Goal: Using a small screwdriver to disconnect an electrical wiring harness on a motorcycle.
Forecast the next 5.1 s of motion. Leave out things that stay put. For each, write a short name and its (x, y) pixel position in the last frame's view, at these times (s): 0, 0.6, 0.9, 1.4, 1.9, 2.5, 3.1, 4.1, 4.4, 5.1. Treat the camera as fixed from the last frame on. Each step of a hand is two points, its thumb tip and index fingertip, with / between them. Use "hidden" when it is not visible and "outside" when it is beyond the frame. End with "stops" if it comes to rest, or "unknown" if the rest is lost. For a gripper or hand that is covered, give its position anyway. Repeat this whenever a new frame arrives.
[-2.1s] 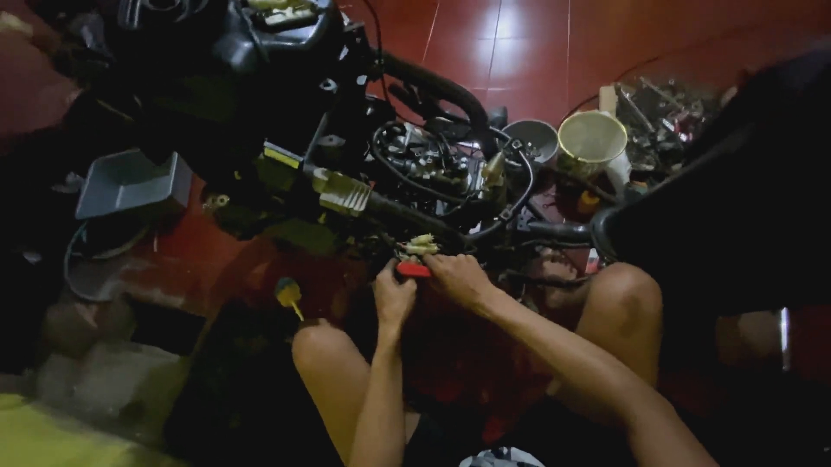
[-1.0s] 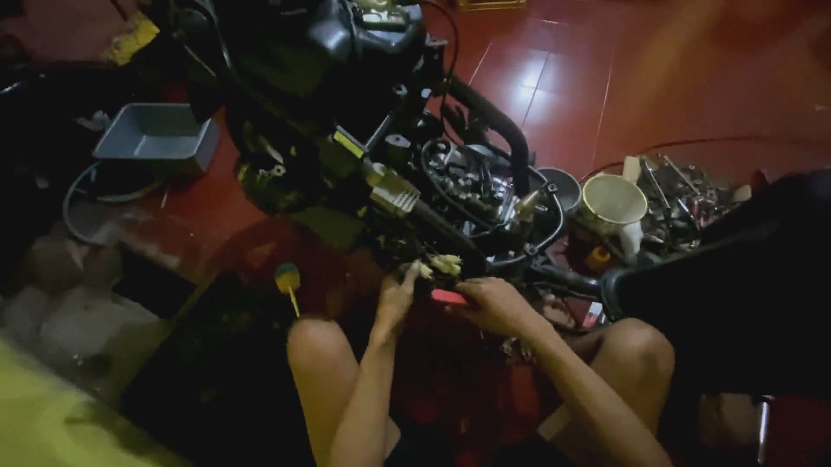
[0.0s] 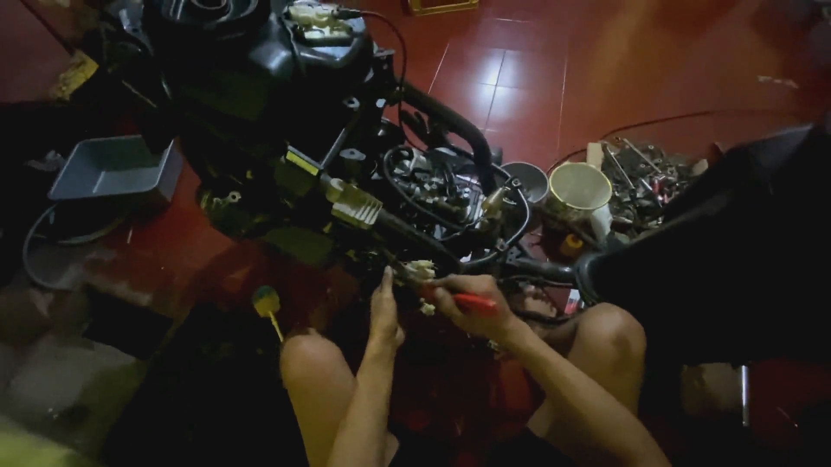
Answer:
red-handled brush: (457, 298) (468, 279) (464, 288) (460, 292) (461, 288) (462, 286) (425, 298) (432, 310) (431, 292) (434, 285)
left hand: (390, 264)/(402, 268) (385, 268)/(393, 276) (387, 266)/(402, 273) (386, 264)/(397, 271) (387, 264)/(402, 271) (396, 256)/(408, 267) (383, 269)/(400, 273) (391, 270)/(401, 277) (389, 279)/(393, 287) (396, 269)/(399, 283)
right hand: (433, 291)/(429, 290) (447, 278)/(443, 280) (452, 275)/(441, 276) (436, 290)/(426, 294) (438, 277)/(437, 292) (434, 278)/(431, 289) (432, 321)/(425, 296) (446, 313)/(429, 305) (437, 309)/(424, 282) (420, 297)/(421, 287)

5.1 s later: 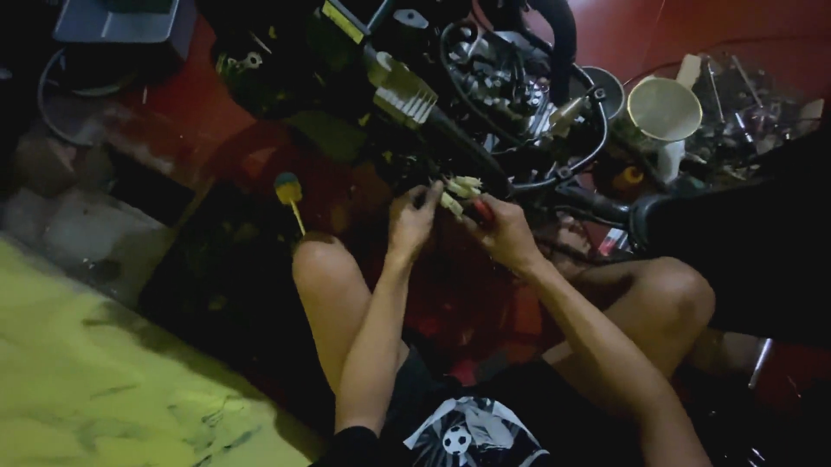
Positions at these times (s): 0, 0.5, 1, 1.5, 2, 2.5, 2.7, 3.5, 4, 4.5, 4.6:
red-handled brush: (480, 210) (474, 211) (470, 208) (477, 210) (479, 212) (467, 215) (462, 215) (480, 196) (497, 197) (474, 235) (468, 241)
left hand: (439, 185)/(440, 200) (445, 186)/(439, 201) (445, 183)/(439, 199) (454, 185)/(443, 195) (460, 189)/(456, 205) (460, 190)/(447, 206) (458, 192)/(445, 207) (464, 193)/(452, 196) (444, 197)/(432, 202) (465, 180)/(428, 192) (470, 192)/(469, 185)
right hand: (461, 221)/(465, 210) (466, 219)/(466, 206) (468, 220)/(465, 199) (464, 218)/(464, 201) (463, 222)/(471, 205) (462, 218)/(464, 210) (463, 217)/(462, 210) (474, 206)/(475, 186) (495, 223)/(493, 199) (491, 249)/(473, 221) (483, 253)/(468, 224)

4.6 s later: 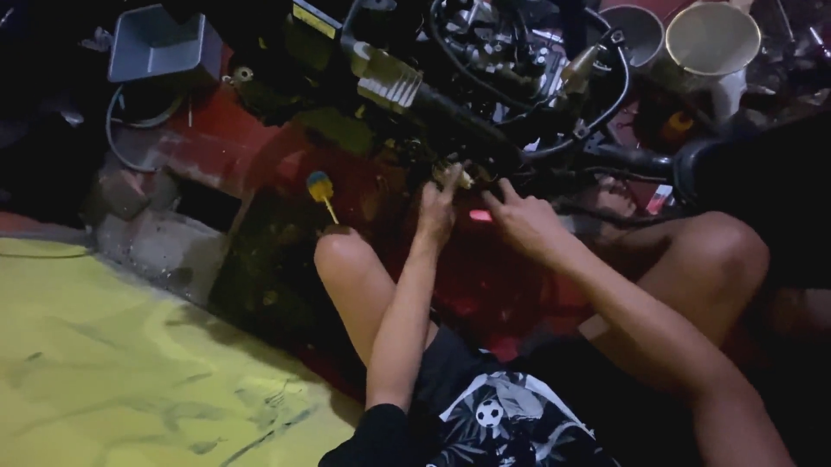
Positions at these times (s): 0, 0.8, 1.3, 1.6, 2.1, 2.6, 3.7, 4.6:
red-handled brush: (483, 215) (489, 177) (498, 169) (499, 174) (496, 180) (488, 182) (515, 173) (498, 197)
wiring harness with white connectors: (457, 176) (448, 176) (459, 172) (475, 169) (471, 173) (468, 171) (462, 175) (454, 180)
left hand: (471, 166)/(473, 159) (468, 166)/(462, 176) (460, 186)/(427, 183) (469, 173)/(479, 158) (467, 173)/(472, 168) (458, 171)/(467, 166) (451, 179)/(447, 158) (447, 175)/(448, 163)
right hand: (499, 226)/(481, 198) (495, 184)/(492, 167) (488, 178)/(495, 164) (489, 183)/(493, 164) (486, 181)/(488, 164) (489, 181)/(487, 169) (519, 200)/(511, 179) (493, 207)/(484, 193)

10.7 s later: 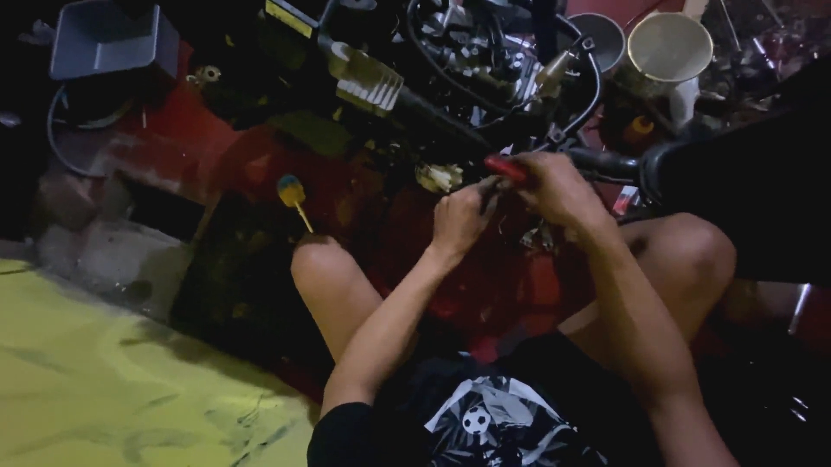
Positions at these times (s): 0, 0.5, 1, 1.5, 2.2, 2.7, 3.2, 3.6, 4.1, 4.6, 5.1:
red-handled brush: (508, 169) (561, 160) (557, 164) (568, 159) (582, 156) (550, 174) (547, 170) (545, 167) (547, 164) (533, 159) (530, 167)
right hand: (518, 199)/(507, 170) (539, 154)/(543, 157) (513, 160)/(532, 172) (529, 171)/(547, 165) (529, 193)/(531, 171) (508, 198)/(509, 186) (510, 200)/(507, 186) (511, 207)/(506, 187) (503, 196)/(506, 169) (495, 185)/(505, 162) (496, 172)/(502, 154)

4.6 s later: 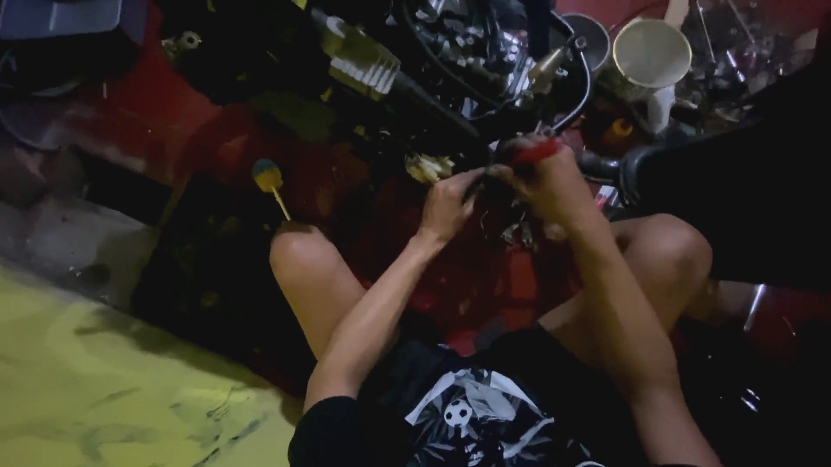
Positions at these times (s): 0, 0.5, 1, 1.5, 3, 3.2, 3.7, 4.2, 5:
red-handled brush: (530, 153) (526, 161) (545, 155) (530, 162) (538, 131) (531, 143) (535, 166) (533, 177) (551, 174)
right hand: (491, 177)/(501, 155) (492, 165)/(499, 147) (500, 173)/(502, 149) (499, 172)/(498, 149) (498, 174)/(523, 173) (494, 172)/(513, 165) (499, 188)/(515, 174) (504, 195)/(508, 177) (516, 200)/(520, 183)

